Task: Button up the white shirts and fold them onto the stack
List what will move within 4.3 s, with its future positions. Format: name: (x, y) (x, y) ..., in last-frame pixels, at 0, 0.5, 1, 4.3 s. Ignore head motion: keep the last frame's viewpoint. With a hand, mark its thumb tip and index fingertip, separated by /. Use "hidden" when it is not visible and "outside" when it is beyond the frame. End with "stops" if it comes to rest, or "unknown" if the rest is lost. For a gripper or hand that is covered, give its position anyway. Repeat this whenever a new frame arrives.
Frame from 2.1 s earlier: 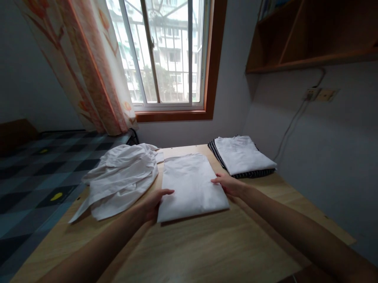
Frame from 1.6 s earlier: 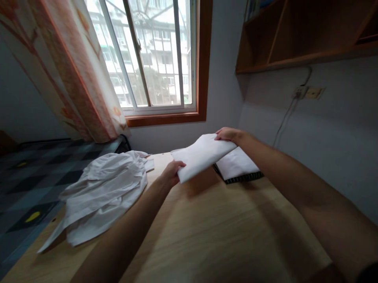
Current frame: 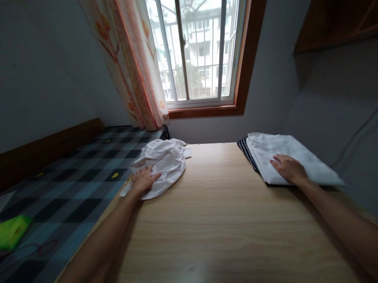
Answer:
white long-sleeved shirt: (161, 164) (171, 161) (202, 176) (201, 168)
left hand: (159, 173)/(152, 168) (202, 167)/(200, 174) (192, 176)/(183, 159) (139, 122)/(136, 121)
right hand: (271, 160)/(272, 159) (247, 180)/(243, 177) (231, 191)/(229, 184) (280, 121)/(279, 124)

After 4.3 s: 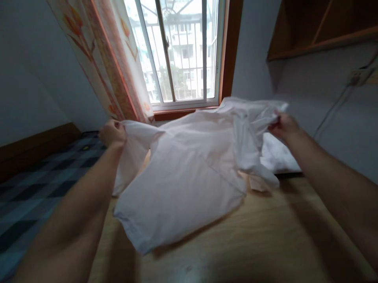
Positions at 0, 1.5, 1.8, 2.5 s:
white long-sleeved shirt: (192, 169) (186, 202) (190, 204) (200, 206)
left hand: (124, 126)/(119, 125) (153, 236)/(161, 232) (173, 169)/(169, 157) (181, 180)/(180, 177)

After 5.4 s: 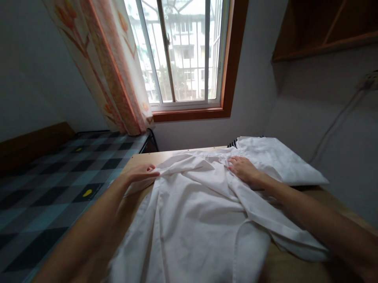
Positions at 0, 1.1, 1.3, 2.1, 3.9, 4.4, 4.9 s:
white long-sleeved shirt: (198, 211) (187, 200) (189, 198) (206, 224) (221, 223) (217, 227) (191, 219)
left hand: (159, 173)/(154, 171) (236, 225)/(232, 210) (246, 219)/(249, 224) (245, 246)/(250, 217) unknown
right hand: (228, 167)/(227, 162) (295, 241)/(272, 213) (315, 186)/(305, 178) (290, 244)/(267, 221) (358, 246)/(337, 240) outside/(340, 258) outside

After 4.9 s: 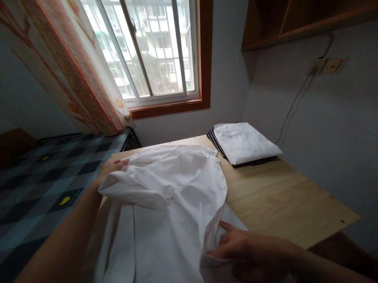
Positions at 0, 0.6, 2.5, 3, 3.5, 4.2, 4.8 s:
white long-sleeved shirt: (168, 200) (165, 197) (177, 199) (146, 206) (189, 192) (184, 176) (189, 157)
right hand: (245, 280)/(208, 275) (223, 272)/(196, 260) (224, 181)/(208, 157) (215, 180)/(211, 178) (220, 124)/(220, 120) (222, 224)/(215, 197) (269, 165)/(260, 157)

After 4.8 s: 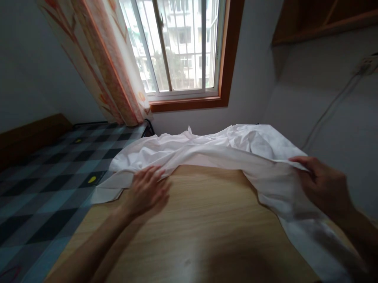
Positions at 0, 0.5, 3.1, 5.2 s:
white long-sleeved shirt: (207, 153) (210, 158) (205, 186) hidden
left hand: (161, 186)/(162, 170) (138, 164)/(141, 156) unknown
right hand: (301, 172)/(289, 163) (314, 195)/(304, 189) (244, 119)/(246, 112) unknown

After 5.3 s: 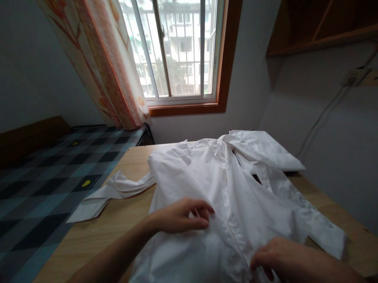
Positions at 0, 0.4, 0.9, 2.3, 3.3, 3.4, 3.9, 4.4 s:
white long-sleeved shirt: (210, 197) (207, 195) (207, 200) (201, 198) (212, 194) (213, 195) (205, 195) (205, 195)
left hand: (210, 232)/(216, 221) (196, 202)/(195, 202) (192, 208)/(192, 211) (125, 162)/(126, 167) (222, 148)/(217, 147) (214, 141)/(212, 139) (206, 160)/(206, 148) (203, 192)/(207, 177)
right hand: outside/(253, 277) (210, 214)/(203, 196) unknown

